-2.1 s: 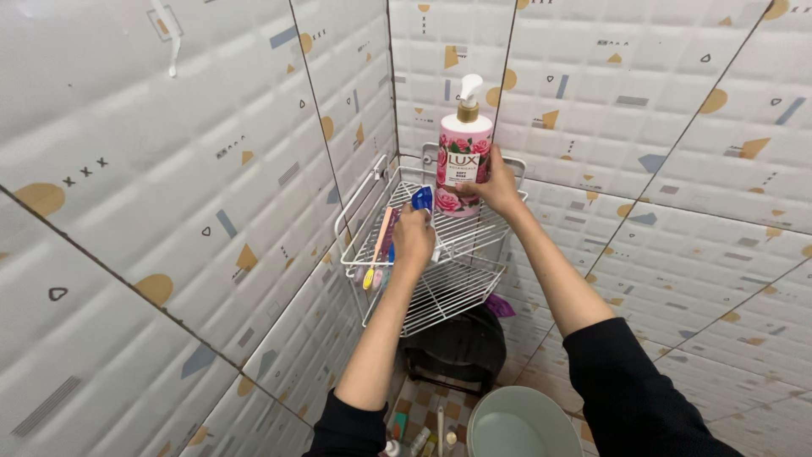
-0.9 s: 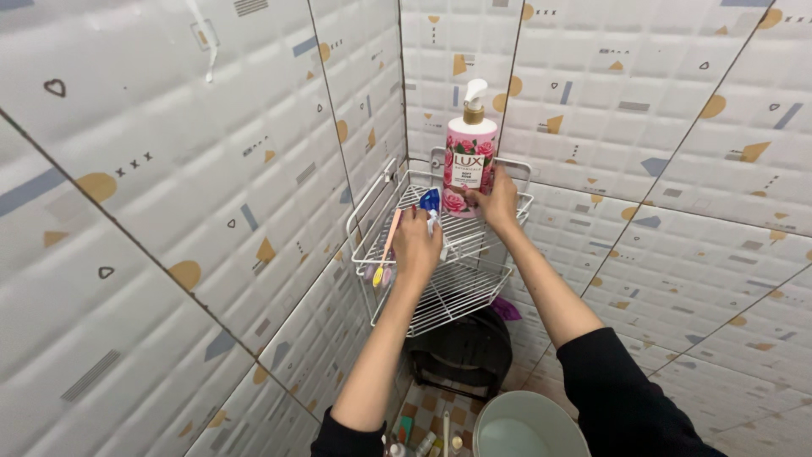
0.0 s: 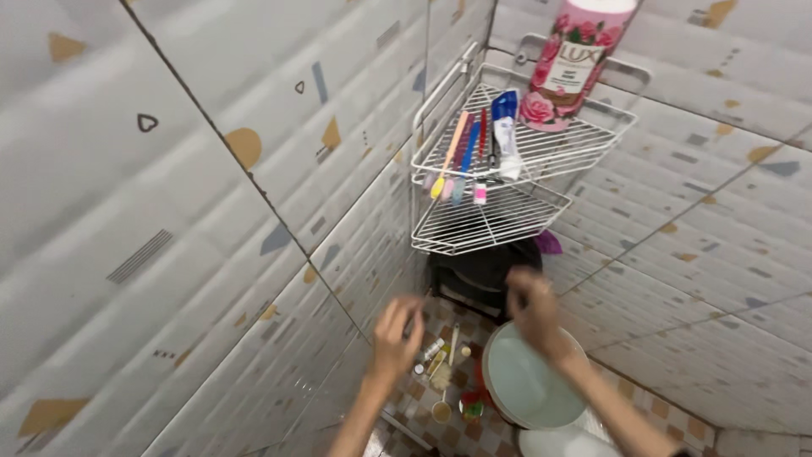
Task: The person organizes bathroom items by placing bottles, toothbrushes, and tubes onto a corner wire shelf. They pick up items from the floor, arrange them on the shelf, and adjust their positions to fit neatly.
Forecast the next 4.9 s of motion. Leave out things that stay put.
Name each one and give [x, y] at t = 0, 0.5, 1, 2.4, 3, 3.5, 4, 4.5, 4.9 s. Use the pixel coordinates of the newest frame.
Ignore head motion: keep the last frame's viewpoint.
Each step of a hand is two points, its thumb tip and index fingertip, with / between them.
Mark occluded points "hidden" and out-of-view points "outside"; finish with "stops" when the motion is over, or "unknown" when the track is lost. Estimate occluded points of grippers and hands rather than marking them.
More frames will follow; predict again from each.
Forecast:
clear bottle of pink shower gel: [386, 354] [386, 354] [386, 354] [386, 354] [386, 354] [387, 357] [395, 352] [421, 345] [427, 346]
white and yellow Lervia bottle: [400, 358] [400, 358] [400, 358] [400, 358] [400, 358] [397, 364] [395, 369] [386, 366] [390, 392]
left hand: [418, 312]/[418, 302] [407, 433]/[403, 412] [396, 424]/[393, 411] [419, 395]/[410, 384] [452, 413]/[444, 408] [431, 409]/[428, 407] [409, 370]/[392, 360] [391, 373]/[381, 366] [393, 403]/[385, 398]
right hand: [515, 290]/[514, 280] [455, 424]/[450, 412] [430, 387]/[428, 375] [426, 353]/[424, 344] [397, 360]/[395, 349] [387, 355]/[389, 345] [394, 355]/[395, 348] [427, 349]/[431, 341] [432, 350]/[437, 336]

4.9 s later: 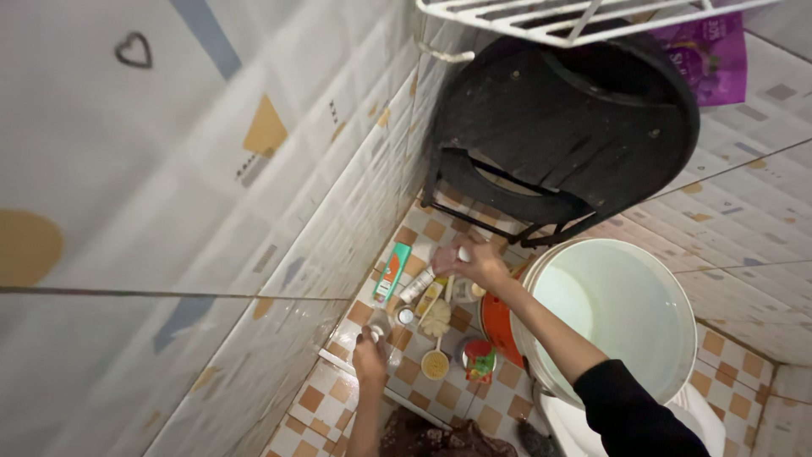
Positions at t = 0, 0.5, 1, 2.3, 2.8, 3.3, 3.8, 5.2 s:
white and yellow Lervia bottle: [378, 328] [378, 336] [395, 310] [744, 273] [698, 254] outside hidden hidden
left hand: [381, 337]/[369, 329] [387, 342]/[367, 331] [406, 320]/[406, 304] outside/[743, 85] [800, 132]/[687, 96] unknown
right hand: [447, 267]/[453, 247] [462, 273]/[463, 252] [462, 273]/[466, 250] unknown

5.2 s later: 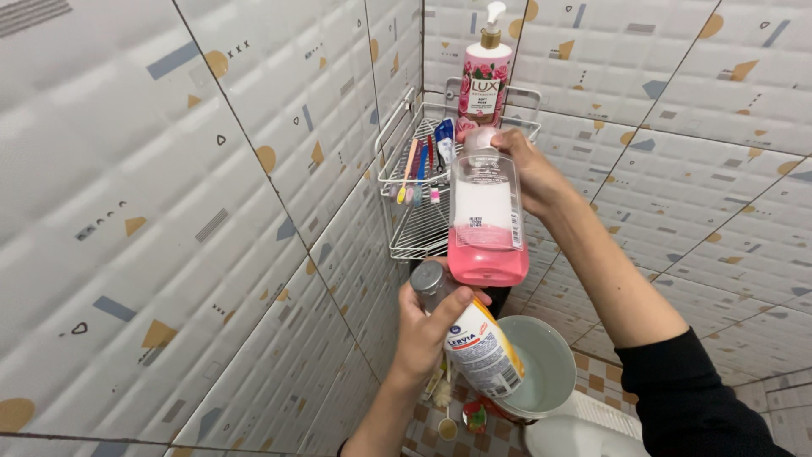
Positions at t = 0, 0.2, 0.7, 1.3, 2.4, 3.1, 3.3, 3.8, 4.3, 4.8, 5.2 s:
clear bottle of pink shower gel: [486, 213] [486, 210] [491, 210] [482, 172] [508, 204] [518, 208] [524, 212] [531, 212] [535, 213] [537, 217] [540, 222]
white and yellow Lervia bottle: [476, 340] [479, 330] [461, 307] [453, 261] [457, 293] [463, 301] [466, 306] [470, 304] [473, 307] [472, 312] [473, 314]
left hand: [468, 289]/[465, 270] [473, 280]/[470, 261] [458, 256]/[452, 241] [460, 198]/[449, 169] [491, 244]/[476, 205] [503, 261]/[485, 213] [509, 269]/[488, 219] [516, 269]/[496, 216] [517, 268]/[497, 217] [522, 277]/[500, 221] [520, 281]/[498, 227]
right hand: [494, 138]/[464, 141] [484, 140]/[452, 151] [510, 149]/[481, 144] [505, 150]/[493, 128] [512, 168]/[503, 153] [512, 160]/[508, 152] [515, 165]/[513, 148] [521, 164]/[519, 147] [528, 163]/[523, 149] [531, 166]/[525, 151] [536, 168]/[527, 152]

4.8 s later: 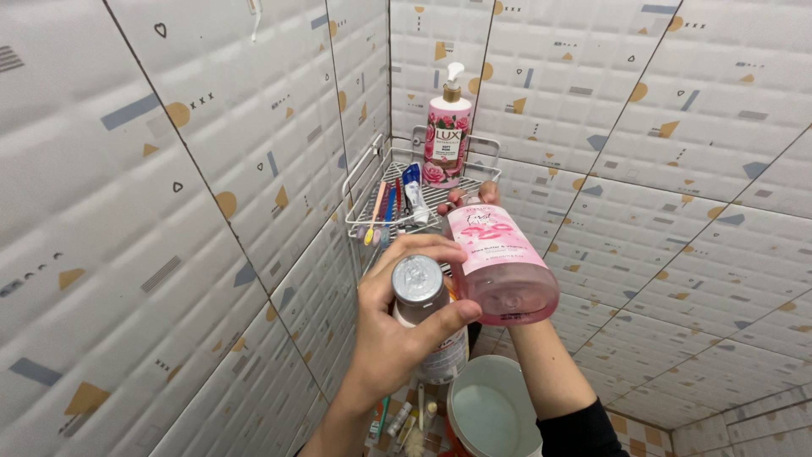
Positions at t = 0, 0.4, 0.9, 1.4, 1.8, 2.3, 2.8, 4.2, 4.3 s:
clear bottle of pink shower gel: [500, 260] [502, 265] [505, 266] [500, 260] [479, 245] [470, 251] [490, 289] [497, 244] [500, 241]
white and yellow Lervia bottle: [436, 343] [437, 345] [438, 345] [438, 344] [432, 326] [430, 345] [443, 343] [402, 340] [402, 340]
left hand: [479, 311]/[461, 262] [478, 315]/[460, 267] [481, 318]/[463, 267] [477, 318]/[462, 272] [465, 322]/[456, 278] [448, 310]/[436, 285] [466, 330]/[449, 312] [429, 322]/[413, 312] [429, 322]/[413, 312]
right hand: [492, 215]/[488, 201] [497, 216]/[489, 202] [503, 220]/[489, 202] [531, 229]/[480, 183] [511, 229]/[449, 209] [500, 248]/[483, 217] [459, 334]/[493, 247] [540, 236]/[464, 231] [542, 235]/[464, 227]

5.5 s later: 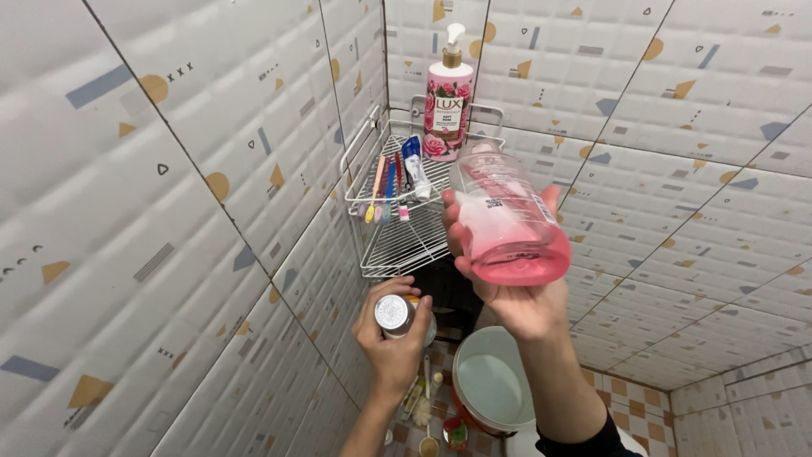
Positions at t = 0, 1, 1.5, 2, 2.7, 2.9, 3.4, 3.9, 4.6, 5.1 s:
clear bottle of pink shower gel: hidden hidden hidden hidden hidden [427, 207] hidden [482, 190] [492, 117] [515, 105]
white and yellow Lervia bottle: [400, 319] [465, 303] [474, 312] [466, 314] [459, 331] [462, 333] [466, 334] [443, 331] [407, 309] [412, 274]
left hand: [427, 299]/[409, 290] [470, 259]/[429, 212] [489, 277]/[429, 208] [479, 281]/[422, 214] [483, 305]/[441, 236] [485, 308]/[441, 236] [478, 299]/[445, 233] [451, 278]/[442, 254] [408, 259]/[399, 263] [406, 210]/[405, 216]
right hand: [562, 188]/[446, 195] [490, 173]/[481, 128] [507, 164]/[478, 127] [493, 176]/[477, 129] [504, 186]/[470, 160] [511, 184]/[474, 163] [528, 190]/[487, 176] [514, 177]/[483, 179] [492, 126]/[508, 106] [496, 152]/[506, 132]

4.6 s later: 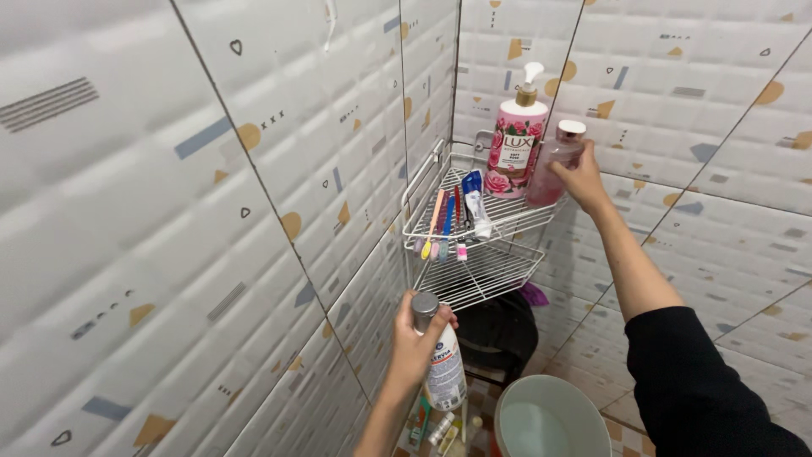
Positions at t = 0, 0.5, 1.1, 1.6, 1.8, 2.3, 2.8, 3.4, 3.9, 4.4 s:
clear bottle of pink shower gel: [554, 166] [588, 172] stops
white and yellow Lervia bottle: [440, 358] [449, 321] [524, 267] [539, 257] [538, 255] [488, 261] [487, 305] [524, 175] [511, 185] [520, 181]
left hand: [447, 307]/[436, 308] [450, 256]/[449, 260] [495, 181]/[510, 171] [528, 286]/[513, 217] [521, 284]/[511, 220] [494, 287]/[478, 230] [467, 287]/[514, 290] [429, 345]/[450, 336] [399, 366]/[420, 358] [406, 262]/[413, 271]
right hand: [551, 165]/[570, 145] [553, 196]/[567, 175] [580, 289]/[508, 280] [601, 292]/[532, 275] [604, 297]/[532, 277] [528, 300]/[493, 273] [513, 253]/[496, 220] [522, 143]/[544, 118] [510, 152]/[528, 130] [479, 263]/[479, 253]

